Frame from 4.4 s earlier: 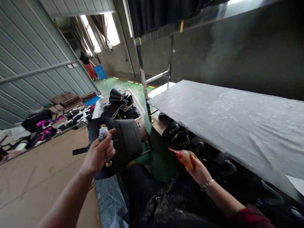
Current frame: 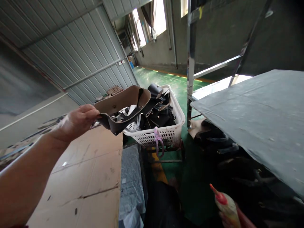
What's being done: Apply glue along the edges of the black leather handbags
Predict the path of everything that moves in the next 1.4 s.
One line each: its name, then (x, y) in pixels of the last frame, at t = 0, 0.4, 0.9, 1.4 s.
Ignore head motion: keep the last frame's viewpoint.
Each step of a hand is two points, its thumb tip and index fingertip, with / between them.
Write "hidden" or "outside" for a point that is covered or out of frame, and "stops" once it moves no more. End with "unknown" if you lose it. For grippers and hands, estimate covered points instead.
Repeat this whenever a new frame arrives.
black leather handbag: (123, 111) outside outside (86, 225)
glue squeeze bottle with red nozzle: hidden outside outside (117, 218)
left hand: (99, 117)/(98, 119) outside outside (86, 217)/(84, 201)

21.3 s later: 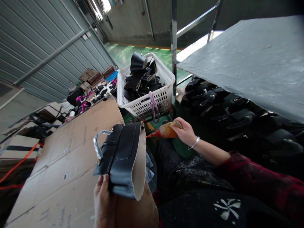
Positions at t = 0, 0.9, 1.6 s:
glue squeeze bottle with red nozzle: (168, 130) (168, 144) (166, 137)
right hand: (170, 126)/(174, 127) (169, 138)/(173, 138) (168, 131)/(171, 133)

